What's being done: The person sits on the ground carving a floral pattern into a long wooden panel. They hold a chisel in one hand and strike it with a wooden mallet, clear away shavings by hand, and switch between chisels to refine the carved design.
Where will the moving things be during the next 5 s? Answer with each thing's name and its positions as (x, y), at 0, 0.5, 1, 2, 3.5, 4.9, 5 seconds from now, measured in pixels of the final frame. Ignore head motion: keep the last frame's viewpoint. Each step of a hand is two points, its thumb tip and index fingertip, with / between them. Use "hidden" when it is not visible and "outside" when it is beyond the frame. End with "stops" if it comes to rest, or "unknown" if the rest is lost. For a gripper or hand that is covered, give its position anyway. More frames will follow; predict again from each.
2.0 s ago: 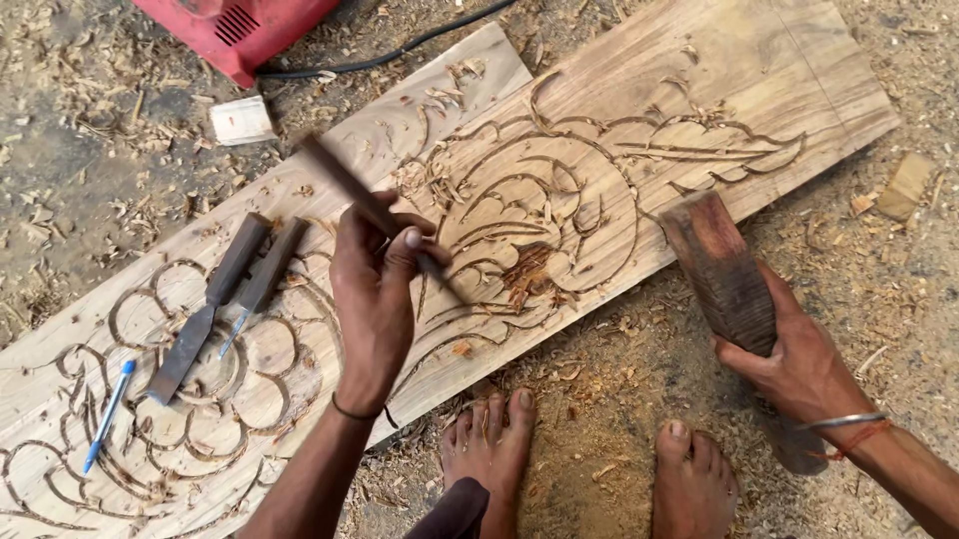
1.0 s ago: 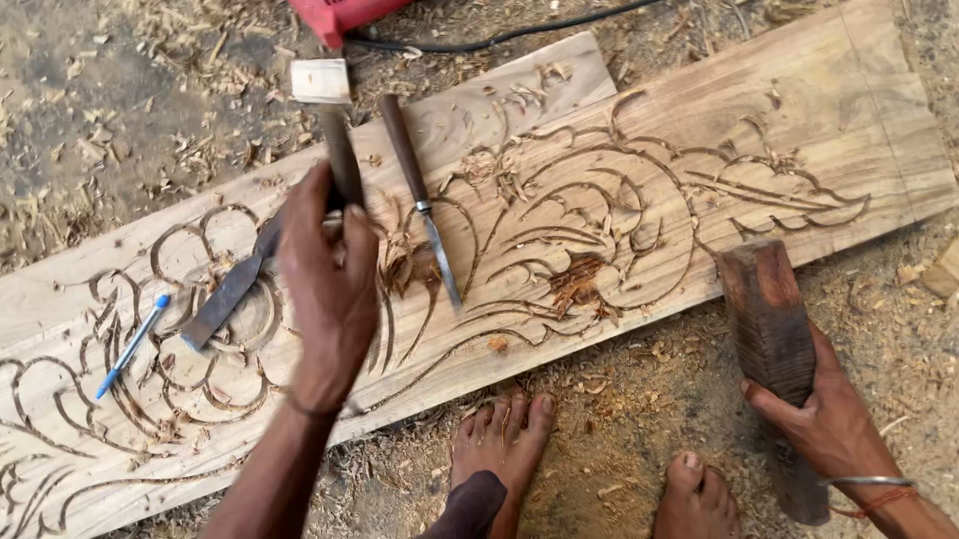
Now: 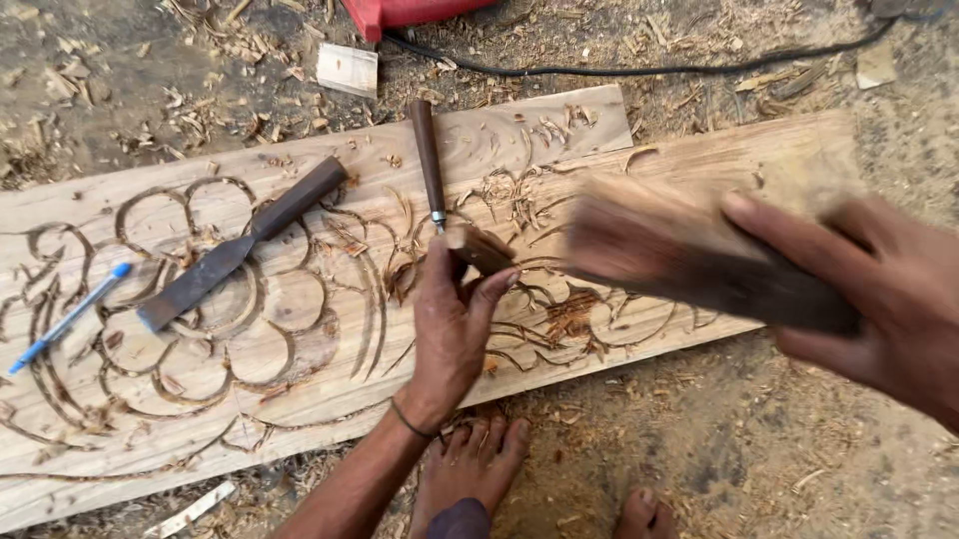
wooden block mallet: (757, 273) (591, 187) (607, 170) (531, 126) (573, 144) (630, 152) (568, 167)
narrow chisel with dark wooden handle: (485, 253) (477, 262) (475, 268) (476, 250) (480, 265) stops
left hand: (509, 268)/(485, 238) (497, 261)/(481, 248) (503, 256)/(483, 250) (486, 237)/(472, 232) (501, 252)/(477, 242) (475, 274)/(464, 257) (477, 265)/(466, 253)
right hand: (783, 331)/(757, 212) (588, 262)/(518, 122) (569, 207)/(476, 136) (495, 168)/(427, 65) (584, 206)/(509, 81) (526, 175)/(451, 147) (492, 165)/(425, 126)

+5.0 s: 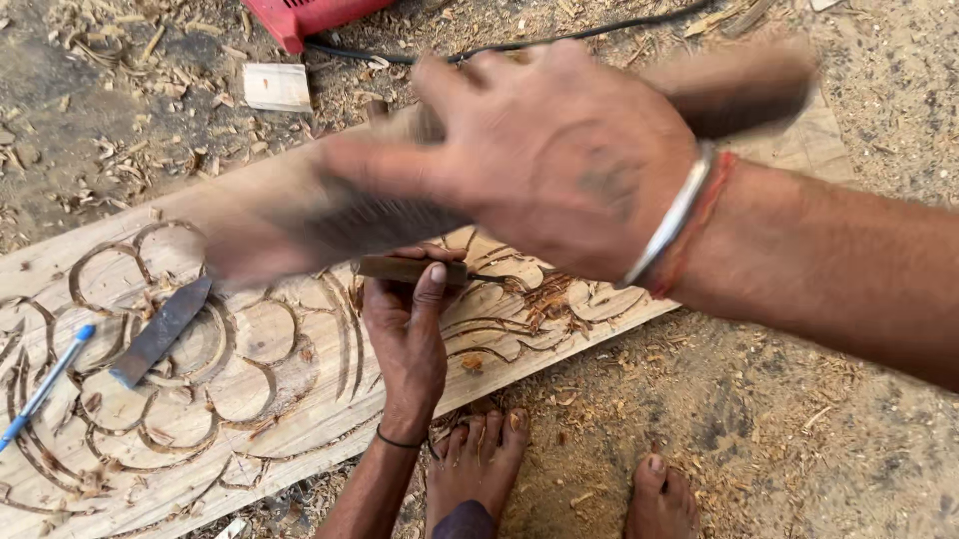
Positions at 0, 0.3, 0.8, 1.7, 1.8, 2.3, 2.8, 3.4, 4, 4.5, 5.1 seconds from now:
wooden block mallet: (487, 157) (580, 108) (573, 85) (615, 106) (617, 111) (549, 73) (601, 104) (477, 81) (542, 82) (563, 175) (588, 212)
narrow chisel with dark wooden handle: (435, 273) (454, 252) (457, 228) (448, 224) (445, 226) (447, 238) (457, 253) (445, 243) (461, 224) (474, 230) (483, 234)
left hand: (436, 267)/(426, 255) (446, 239)/(438, 236) (463, 220)/(453, 205) (456, 214)/(451, 200) (450, 214)/(441, 199) (453, 226)/(436, 215) (451, 236)/(436, 224) (451, 232)/(439, 223) (464, 212)/(450, 198) (482, 224)/(461, 209) (493, 231)/(466, 205)
right hand: (407, 168)/(328, 140) (480, 124)/(411, 107) (505, 106)/(438, 45) (587, 174)/(517, 42) (595, 178)/(529, 50) (511, 126)/(421, 49) (505, 149)/(425, 101) (503, 171)/(393, 18) (520, 134)/(433, 52) (580, 225)/(557, 132) (604, 387)/(615, 386)

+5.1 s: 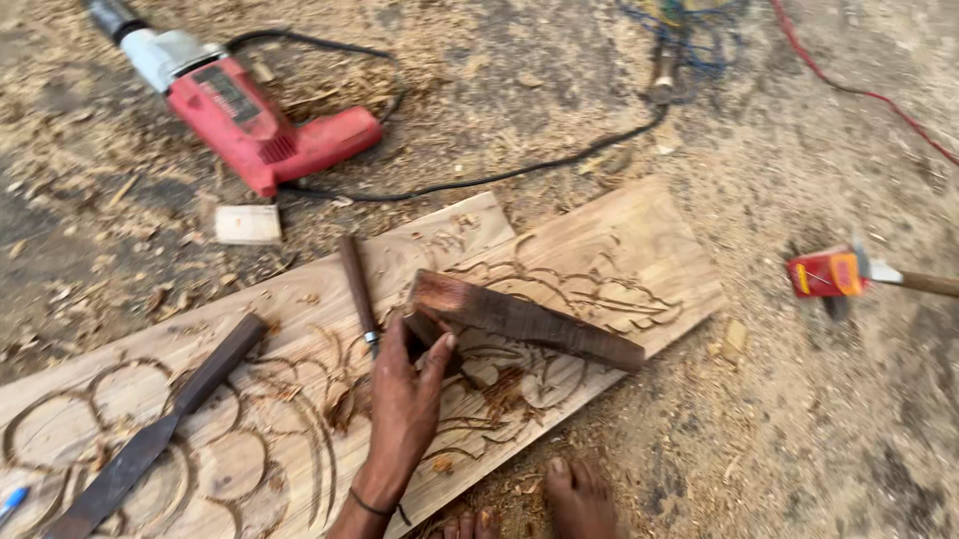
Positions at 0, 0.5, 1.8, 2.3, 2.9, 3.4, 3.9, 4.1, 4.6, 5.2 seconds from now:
wooden block mallet: (524, 319) (524, 319) (486, 250) (433, 216) (453, 197) (490, 183) (523, 203) (512, 164) (501, 199) (510, 172)
narrow chisel with dark wooden handle: (437, 344) (426, 348) (382, 363) (405, 357) (408, 346) (422, 322) (442, 338) (406, 315) (430, 329) (434, 328)
left hand: (447, 342)/(419, 319) (439, 343)/(415, 327) (382, 353)/(372, 346) (414, 351)/(404, 341) (416, 336)/(402, 324) (435, 318)/(420, 306) (450, 321)/(436, 305) (423, 317)/(387, 279) (442, 319)/(404, 287) (448, 324)/(404, 289)
right hand: (554, 474)/(563, 471) (532, 478)/(530, 443) (504, 287)/(454, 227) (518, 505)/(527, 484) (518, 479)/(530, 479) (515, 473)/(530, 468) (518, 479)/(524, 475) (520, 474)/(530, 479) (522, 471)/(533, 475) (520, 480)/(534, 476)

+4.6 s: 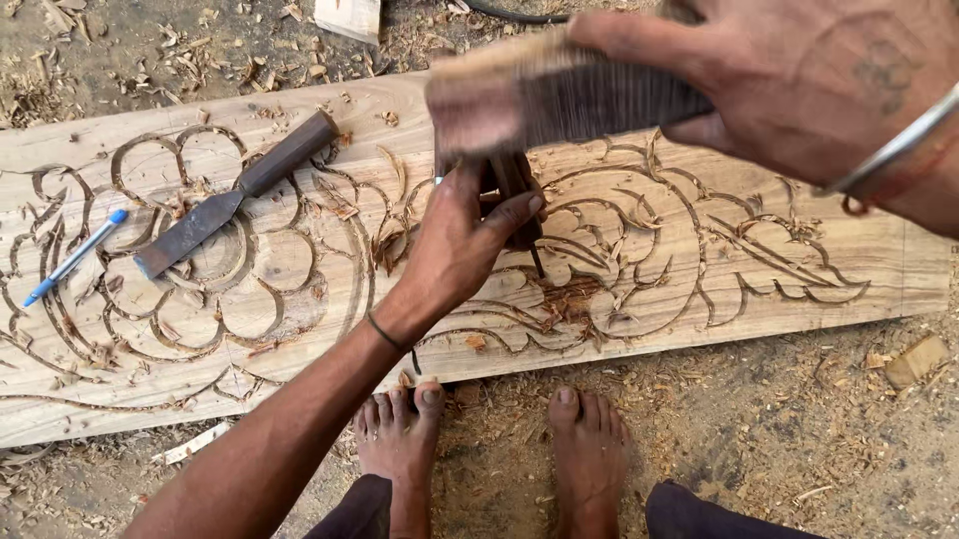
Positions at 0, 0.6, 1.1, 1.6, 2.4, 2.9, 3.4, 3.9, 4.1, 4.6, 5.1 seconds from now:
wooden block mallet: (674, 75) (704, 37) (718, 25) (640, 69) (636, 41) (657, 90) (671, 42) (681, 112) (679, 97) (708, 94) (823, 181)
narrow chisel with dark wooden handle: (518, 205) (525, 206) (500, 197) (482, 209) (479, 230) (514, 247) (504, 231) (490, 213) (498, 217) (527, 237) (558, 242)
left hand: (534, 197)/(506, 146) (540, 205)/(506, 150) (512, 187)/(495, 158) (496, 203)/(479, 172) (491, 223)/(480, 203) (524, 234)/(510, 216) (521, 229)/(506, 198) (502, 212)/(498, 196) (501, 205)/(486, 174) (533, 235)/(527, 207) (563, 264)/(563, 261)
right hand: (571, 391)/(582, 398) (566, 398)/(582, 400) (563, 401)/(579, 397) (554, 384)/(577, 393) (619, 148)/outside (638, 139)/(579, 30) (645, 145)/outside (650, 168)/(596, 49) (657, 158)/(618, 21) (663, 171)/(632, 15) (763, 249)/(801, 55)

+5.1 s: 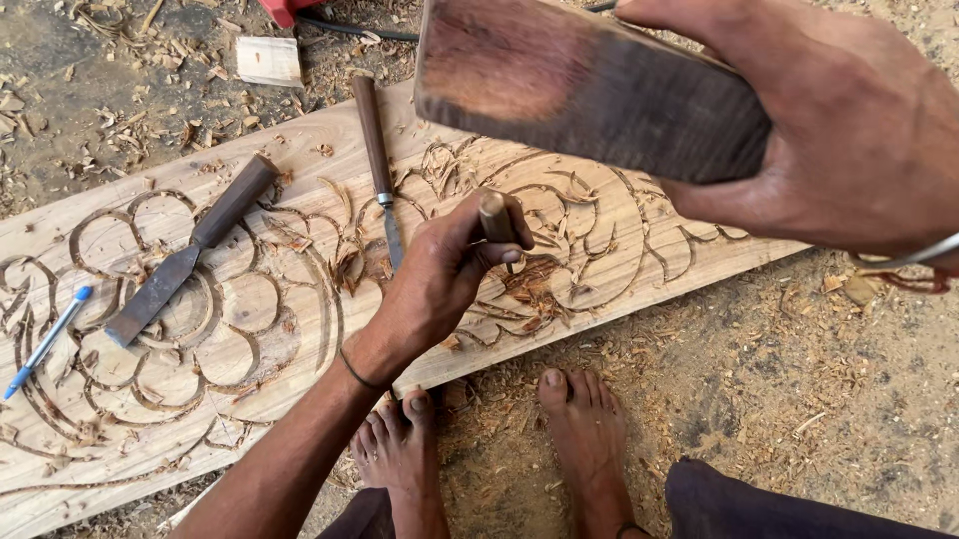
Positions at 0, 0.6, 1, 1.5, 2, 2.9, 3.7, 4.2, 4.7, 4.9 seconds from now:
wooden block mallet: (697, 117) (718, 173) (715, 148) (724, 196) (720, 163) (714, 147) (687, 114) (626, 104) (642, 105) (649, 102)
narrow chisel with dark wooden handle: (499, 229) (502, 235) (505, 240) (498, 239) (491, 239) (478, 228) (460, 198) (464, 197) (463, 196) (450, 202)
left hand: (509, 248)/(507, 246) (507, 267)/(536, 243) (524, 254)/(520, 251) (522, 289)/(539, 261) (507, 258)/(514, 248) (499, 244)/(498, 234) (474, 199)/(469, 184) (478, 191)/(465, 176) (482, 200)/(481, 191) (457, 195)/(465, 189)
right hand: (673, 192)/(640, 12) (686, 228)/(622, 163) (696, 213)/(656, 83) (686, 231)/(633, 193) (699, 216)/(656, 113) (692, 213)/(657, 105) (555, 343)/(587, 288) (552, 388)/(589, 385) stops

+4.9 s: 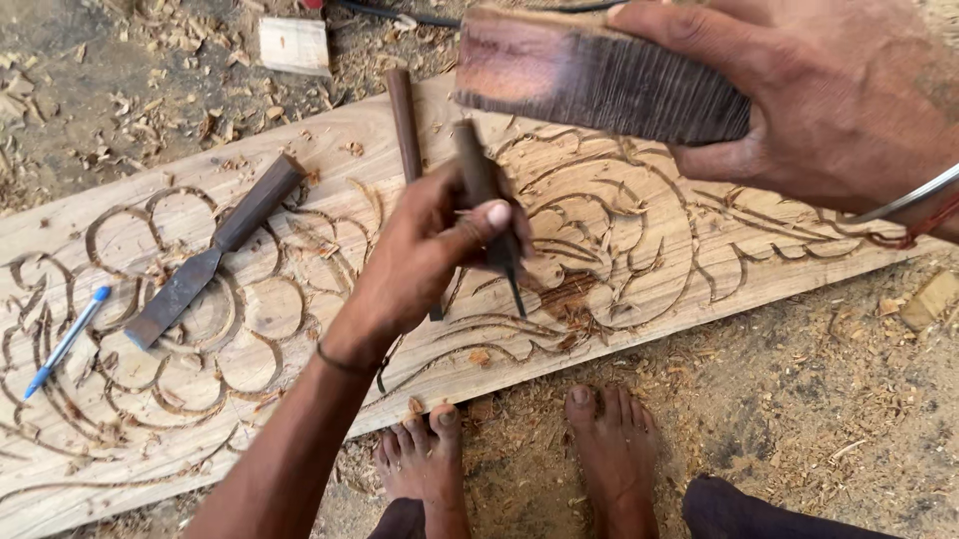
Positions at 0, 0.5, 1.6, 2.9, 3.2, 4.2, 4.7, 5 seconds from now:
wooden block mallet: (697, 93) (717, 79) (757, 78) (800, 274) (799, 248) (748, 260) stops
narrow chisel with dark wooden handle: (490, 210) (521, 196) (503, 194) (642, 242) (616, 214) (503, 208) (506, 208) (551, 222)
left hand: (499, 204)/(506, 195) (554, 225)/(515, 152) (519, 193)/(518, 175) (640, 264)/(623, 260) (615, 232)/(614, 233) (531, 213)/(508, 178) (528, 209)/(515, 187) (566, 229)/(560, 198)
right hand: (577, 394)/(613, 384) (572, 394)/(606, 383) (577, 395)/(607, 383) (754, 312)/(829, 207) (752, 282)/(810, 169) (717, 285)/(752, 179) stops

